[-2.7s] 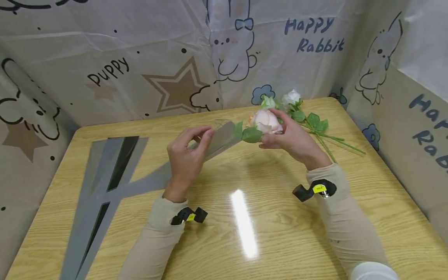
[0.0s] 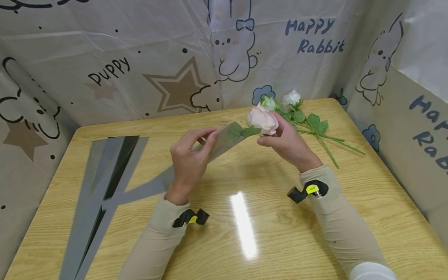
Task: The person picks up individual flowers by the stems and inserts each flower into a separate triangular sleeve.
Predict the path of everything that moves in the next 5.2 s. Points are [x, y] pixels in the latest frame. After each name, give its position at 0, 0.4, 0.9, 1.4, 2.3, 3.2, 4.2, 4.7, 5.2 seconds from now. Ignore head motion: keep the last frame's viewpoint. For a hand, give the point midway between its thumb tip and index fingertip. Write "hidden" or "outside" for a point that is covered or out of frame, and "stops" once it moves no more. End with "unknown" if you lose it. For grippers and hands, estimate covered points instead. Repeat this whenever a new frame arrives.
pale pink rose: [260, 121] [257, 120] [257, 122] [255, 124] [250, 130] [248, 135] [250, 140] [248, 137] [242, 138]
gray translucent triangular sleeve: [166, 180] [163, 182] [164, 181] [165, 181] [169, 182] [168, 189] stops
left hand: [213, 133] [209, 132] [208, 131] [210, 132] [220, 139] [225, 144] [218, 138] stops
right hand: [252, 127] [259, 117] [269, 108] [264, 109] [257, 115] [252, 120] [253, 119] [251, 119] [245, 120]

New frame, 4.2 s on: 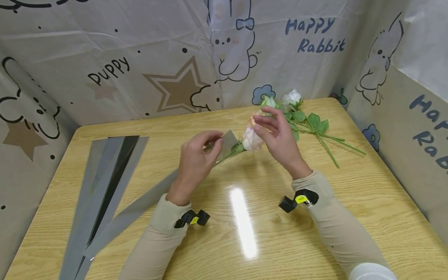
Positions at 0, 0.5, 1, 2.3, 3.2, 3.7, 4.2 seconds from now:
pale pink rose: [250, 140] [248, 137] [242, 138] [232, 145] [228, 147] [229, 149] [229, 155]
right hand: [253, 119] [251, 119] [245, 120] [234, 128] [237, 126] [237, 128] [233, 138]

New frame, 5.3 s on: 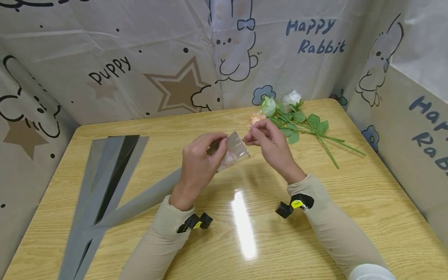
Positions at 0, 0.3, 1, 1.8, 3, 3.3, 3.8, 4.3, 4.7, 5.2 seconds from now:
pale pink rose: [228, 158] [228, 158] [232, 159] [237, 151] [271, 103] [268, 104] [249, 112] [225, 124] [218, 137] [218, 138]
gray translucent triangular sleeve: [170, 184] [170, 184] [172, 185] [172, 185] [241, 162] [247, 167] [241, 177] [234, 184] [233, 193] [232, 194]
left hand: [221, 138] [220, 138] [224, 140] [222, 138] [229, 146] [232, 150] [229, 151] [220, 156] stops
right hand: [246, 131] [238, 141] [215, 167] [217, 159] [264, 113] [263, 115] [246, 122] [228, 130] [229, 143] [229, 147]

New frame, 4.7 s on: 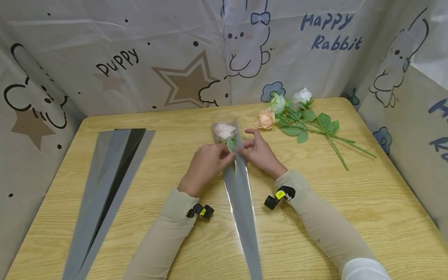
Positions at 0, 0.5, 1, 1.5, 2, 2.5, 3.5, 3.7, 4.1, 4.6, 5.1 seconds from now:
gray translucent triangular sleeve: [239, 191] [238, 194] [243, 196] [249, 199] stops
gray translucent triangular sleeve: [96, 188] [96, 188] [96, 188] [96, 188] [96, 188] [115, 153] [117, 153] [118, 151] [125, 161] [154, 174] [189, 190]
left hand: [227, 155] [226, 155] [222, 150] [202, 139] [144, 132] [113, 145] [100, 146] [99, 142] [107, 124] [142, 119] [169, 123]

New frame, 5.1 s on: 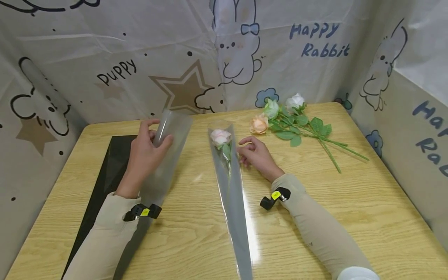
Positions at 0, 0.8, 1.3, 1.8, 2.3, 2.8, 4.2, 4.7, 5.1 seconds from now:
gray translucent triangular sleeve: [158, 177] [206, 153] [204, 159] [200, 162] [214, 168] [223, 154] [248, 165] [252, 170] [253, 176]
left hand: [164, 128] [172, 109] [165, 122] [163, 132] [183, 132] [181, 132] [208, 147] [214, 150] [216, 151]

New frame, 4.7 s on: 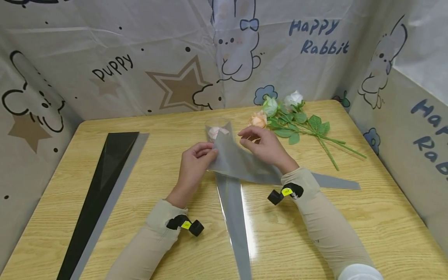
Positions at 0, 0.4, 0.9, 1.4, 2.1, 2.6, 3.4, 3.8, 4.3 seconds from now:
gray translucent triangular sleeve: [253, 169] [255, 175] [256, 180] [255, 180] [255, 178] stops
right hand: [234, 139] [224, 145] [218, 150] [217, 149] [219, 148] [221, 147] [219, 151] stops

